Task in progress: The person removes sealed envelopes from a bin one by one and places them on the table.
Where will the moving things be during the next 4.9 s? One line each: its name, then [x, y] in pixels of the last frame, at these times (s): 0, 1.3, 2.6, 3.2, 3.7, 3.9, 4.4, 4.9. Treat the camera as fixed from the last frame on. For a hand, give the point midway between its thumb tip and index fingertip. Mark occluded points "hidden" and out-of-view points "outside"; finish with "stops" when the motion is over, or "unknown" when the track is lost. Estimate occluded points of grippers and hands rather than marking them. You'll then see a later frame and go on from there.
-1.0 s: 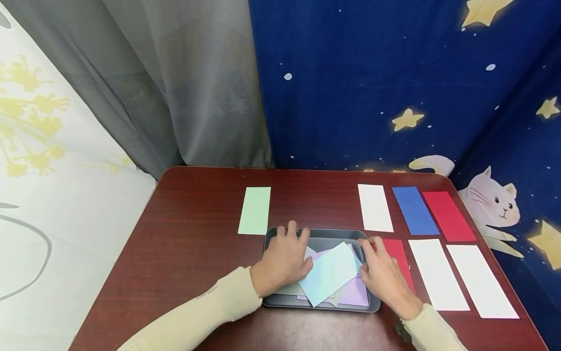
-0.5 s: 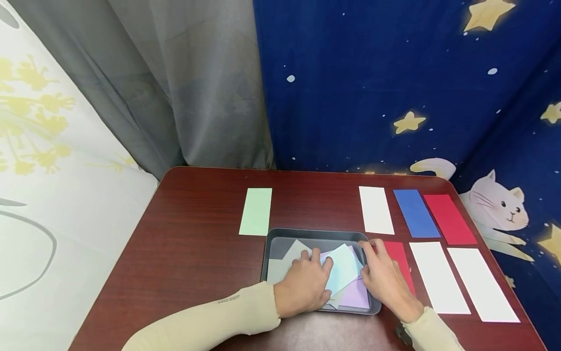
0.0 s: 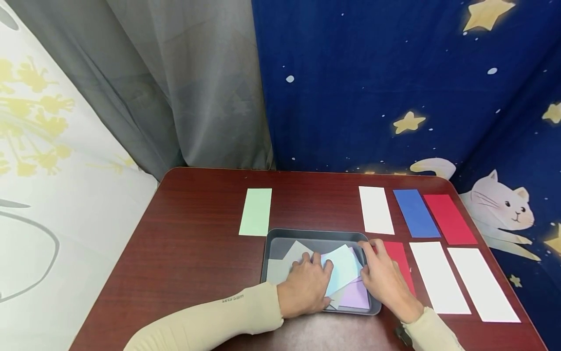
light blue envelope: [335, 272] [326, 262] [271, 210] [242, 206] [224, 206] [223, 206] [223, 206] [222, 210]
left hand: [322, 284] [314, 269] [259, 216] [231, 211] [217, 212] [217, 213] [224, 211] [249, 213]

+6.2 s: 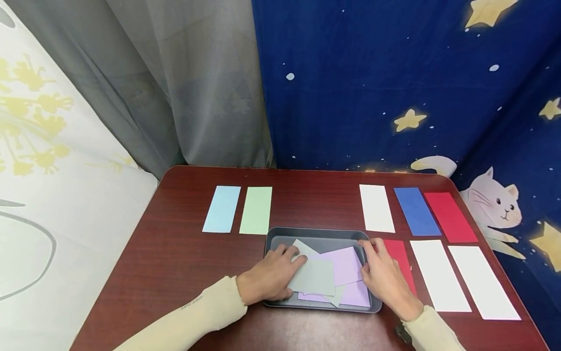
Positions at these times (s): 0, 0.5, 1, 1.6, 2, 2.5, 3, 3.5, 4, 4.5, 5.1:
gray envelope: [303, 276] [303, 275] [308, 266] [303, 250] [292, 236] [277, 221] [250, 211] [231, 206] [214, 203] [193, 201] [186, 203]
left hand: [294, 275] [294, 274] [299, 269] [294, 253] [281, 237] [265, 223] [239, 213] [220, 208] [203, 204] [184, 204] [178, 204]

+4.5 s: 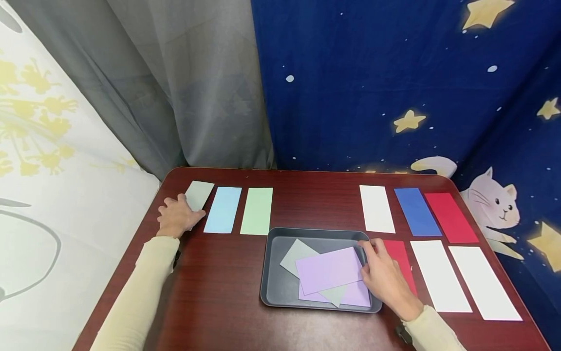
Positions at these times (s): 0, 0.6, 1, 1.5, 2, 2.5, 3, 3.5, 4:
left hand: [186, 204] [179, 205] [179, 206] [199, 202] [245, 210] [290, 240] [312, 270] stops

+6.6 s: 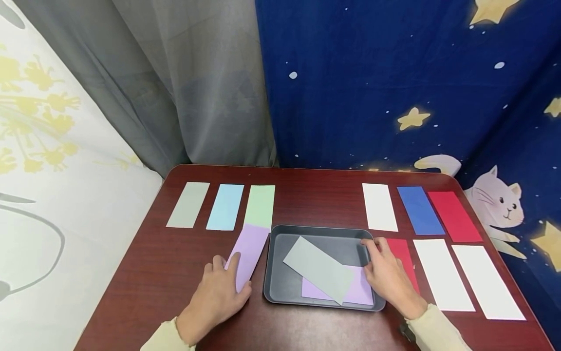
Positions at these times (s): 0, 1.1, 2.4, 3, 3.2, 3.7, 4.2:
lavender envelope: [245, 257] [248, 271] [246, 252] stops
gray envelope: [319, 269] [319, 269] [320, 271] [322, 272] [321, 271] [321, 268] [318, 257]
left hand: [238, 269] [244, 276] [307, 264] [309, 264] [308, 264] [310, 265] [307, 261]

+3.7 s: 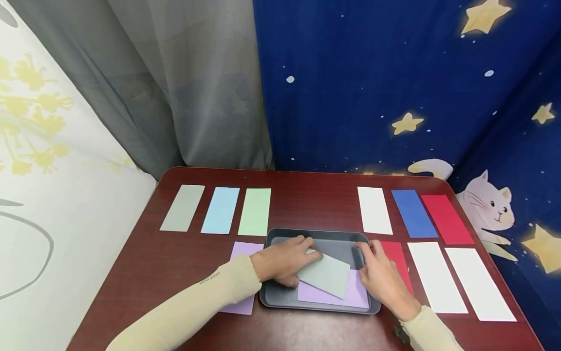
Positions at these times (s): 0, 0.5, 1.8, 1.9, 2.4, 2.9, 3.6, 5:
gray envelope: [317, 271] [315, 260] [241, 257] [233, 259] [205, 266] [202, 272] stops
left hand: [306, 268] [303, 264] [230, 260] [223, 261] [200, 266] [196, 272] [223, 253] [314, 289]

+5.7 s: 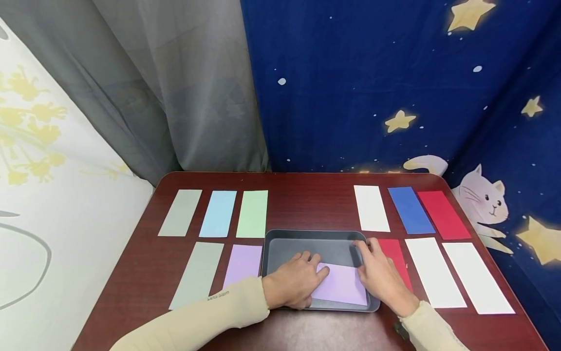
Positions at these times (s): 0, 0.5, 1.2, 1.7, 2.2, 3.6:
lavender envelope: [332, 284] [332, 283] [325, 274] [305, 254] [262, 244] [158, 273]
left hand: [312, 285] [312, 286] [306, 277] [286, 260] [243, 252] [144, 285]

